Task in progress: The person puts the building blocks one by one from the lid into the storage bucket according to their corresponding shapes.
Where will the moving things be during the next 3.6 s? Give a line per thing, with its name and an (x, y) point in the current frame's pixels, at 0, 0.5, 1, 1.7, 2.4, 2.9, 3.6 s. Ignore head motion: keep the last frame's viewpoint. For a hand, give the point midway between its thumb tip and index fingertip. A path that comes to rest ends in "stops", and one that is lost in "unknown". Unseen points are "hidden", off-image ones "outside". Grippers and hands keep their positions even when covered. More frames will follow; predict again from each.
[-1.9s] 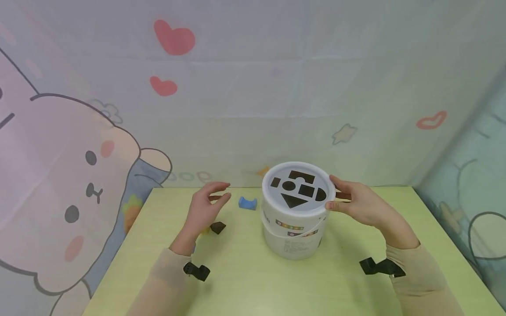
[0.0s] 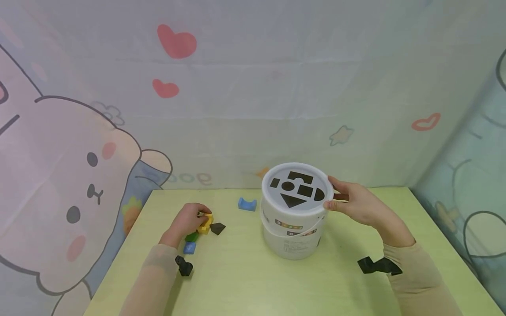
yellow arch block: (206, 224) (204, 222) (199, 216) (203, 212) (207, 206) (221, 194) (248, 181)
left hand: (211, 212) (207, 211) (199, 208) (200, 207) (207, 200) (217, 193) (241, 183)

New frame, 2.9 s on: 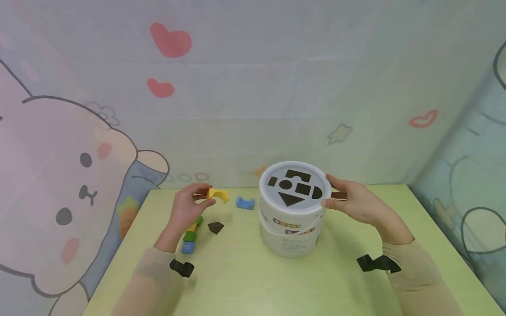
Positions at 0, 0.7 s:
yellow arch block: (218, 194) (246, 181)
left hand: (215, 192) (239, 182)

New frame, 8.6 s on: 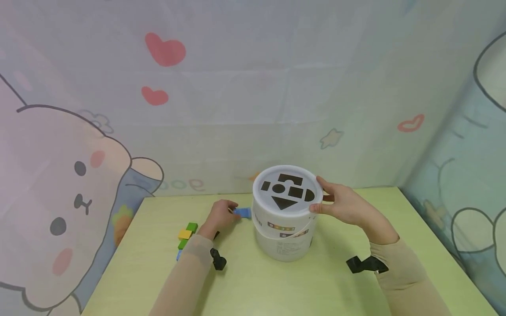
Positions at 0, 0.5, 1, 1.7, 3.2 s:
blue arch block: (243, 212) (242, 215) (242, 216) (240, 212) (246, 178)
left hand: (239, 207) (239, 212) (238, 213) (235, 209) (240, 181)

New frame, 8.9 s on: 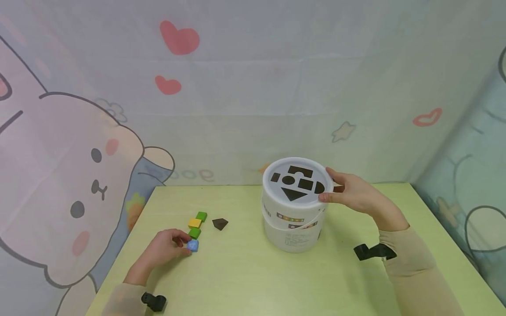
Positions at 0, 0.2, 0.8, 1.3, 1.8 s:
small blue cube block: (193, 245) (193, 246) (196, 231) (230, 195) (265, 177)
left hand: (194, 241) (194, 243) (199, 225) (231, 193) (263, 176)

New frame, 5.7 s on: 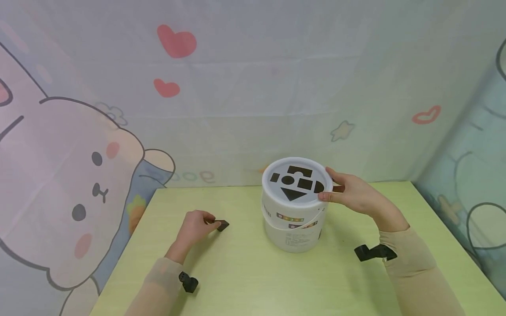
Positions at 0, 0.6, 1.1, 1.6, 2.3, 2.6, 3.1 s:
dark brown triangular block: (221, 225) (231, 206) (234, 197) (235, 184) (264, 180) (277, 182) (293, 192)
left hand: (219, 218) (225, 200) (228, 191) (227, 179) (254, 174) (267, 177) (284, 184)

